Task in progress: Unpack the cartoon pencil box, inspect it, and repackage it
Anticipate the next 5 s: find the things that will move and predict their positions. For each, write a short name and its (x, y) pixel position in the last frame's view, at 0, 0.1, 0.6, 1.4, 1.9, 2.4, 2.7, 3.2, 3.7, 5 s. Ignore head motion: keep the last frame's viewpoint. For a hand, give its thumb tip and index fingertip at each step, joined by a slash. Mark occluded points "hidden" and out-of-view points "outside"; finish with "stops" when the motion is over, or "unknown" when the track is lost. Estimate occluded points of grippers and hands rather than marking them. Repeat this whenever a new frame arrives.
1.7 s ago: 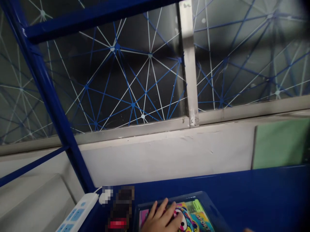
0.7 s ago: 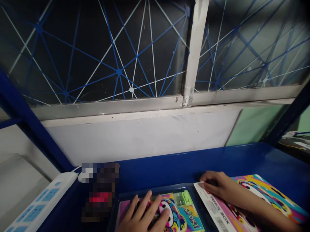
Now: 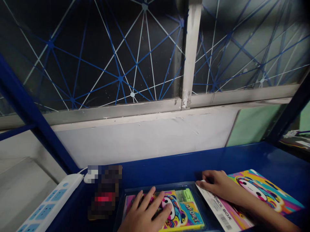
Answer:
cartoon pencil box: (164, 211) (163, 210) (163, 210) (165, 208) (165, 209) (154, 217) (171, 205) (171, 205) hidden (180, 187)
printed cardboard backing card: (249, 200) (249, 200) (250, 201) (246, 199) (239, 197) (219, 204) (234, 196) (229, 193) (192, 196) (188, 201)
clear plastic blister tray: (166, 206) (166, 207) (165, 208) (166, 207) (164, 208) (153, 214) (169, 210) (167, 203) hidden (181, 181)
left hand: (160, 216)/(170, 205) (159, 217)/(170, 205) (158, 221)/(171, 206) (160, 219)/(175, 205) (167, 225)/(178, 206) (142, 198)/(145, 185) (139, 192)/(137, 176) (139, 200)/(143, 176) (132, 198)/(138, 175) (149, 206)/(149, 197)
right hand: (197, 181)/(207, 188) (196, 181)/(208, 188) (194, 181)/(202, 188) (192, 176)/(197, 184) (181, 177)/(185, 179) (163, 184)/(170, 187) (178, 177)/(184, 182) (170, 175)/(171, 164) (145, 174)/(145, 166) (214, 191)/(213, 184)

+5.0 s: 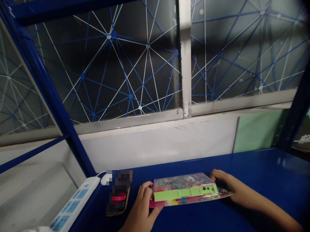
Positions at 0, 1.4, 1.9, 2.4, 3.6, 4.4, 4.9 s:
cartoon pencil box: (184, 188) (185, 195) (182, 188) (186, 194) hidden (173, 199) (170, 196)
printed cardboard backing card: (191, 200) (191, 177) (183, 182) (184, 185) hidden (223, 188) (216, 188)
clear plastic blister tray: (185, 183) (189, 194) (183, 190) (186, 193) (155, 202) (171, 192) (164, 186)
left hand: (157, 204)/(157, 196) (160, 214)/(155, 180) (155, 199)/(152, 181) (153, 198)/(155, 182) outside/(156, 181) (164, 230)/(161, 186) (160, 215)/(175, 204)
right hand: (216, 193)/(215, 187) (210, 183)/(206, 176) (214, 193)/(211, 180) (218, 184)/(206, 179) unknown

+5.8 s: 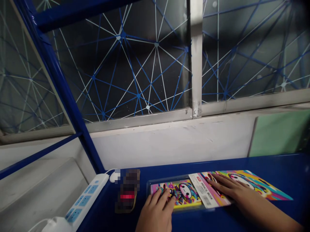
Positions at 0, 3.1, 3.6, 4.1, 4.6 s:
printed cardboard backing card: (240, 189) hidden hidden (199, 222) (199, 222)
clear plastic blister tray: (174, 190) (186, 187) (187, 188) (187, 187) (181, 185)
left hand: (165, 217)/(177, 198) (162, 198)/(167, 188) (164, 201)/(171, 194) (162, 201)/(166, 185) (163, 201)/(163, 184)

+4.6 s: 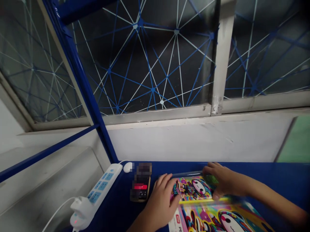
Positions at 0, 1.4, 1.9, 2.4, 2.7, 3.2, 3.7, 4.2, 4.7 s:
cartoon pencil box: (193, 189) (213, 224) outside outside outside outside outside outside outside
clear plastic blister tray: (196, 184) (199, 189) stops
left hand: (179, 198)/(179, 181) (166, 218)/(181, 216) unknown

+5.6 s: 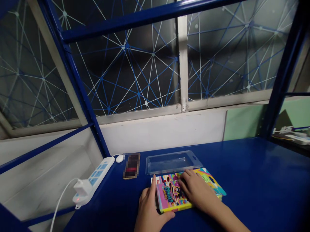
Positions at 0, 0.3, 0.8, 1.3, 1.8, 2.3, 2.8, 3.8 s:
cartoon pencil box: (184, 192) (186, 191) (185, 190) (185, 194) (187, 197) (185, 193) (184, 189) (171, 154)
left hand: (166, 216)/(153, 177) (168, 219)/(151, 178) (165, 213)/(150, 177) (161, 219)/(152, 183) (168, 222)/(150, 183) (160, 210)/(149, 183) (159, 207)/(149, 184) (152, 162)/(150, 151)
right hand: (180, 180)/(180, 182) (182, 179)/(181, 182) (186, 180)/(183, 181) (215, 205)/(209, 195) (212, 210)/(211, 180) (217, 203)/(212, 182) (218, 196)/(213, 182) (190, 157)/(190, 152)

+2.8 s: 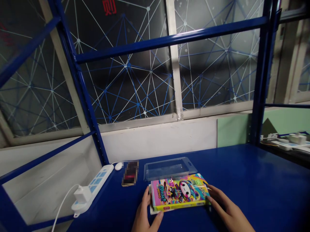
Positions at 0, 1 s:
cartoon pencil box: (179, 193) (168, 160)
left hand: (157, 211)/(147, 189) (150, 168)/(148, 157)
right hand: (209, 198)/(206, 186) (184, 163)/(185, 158)

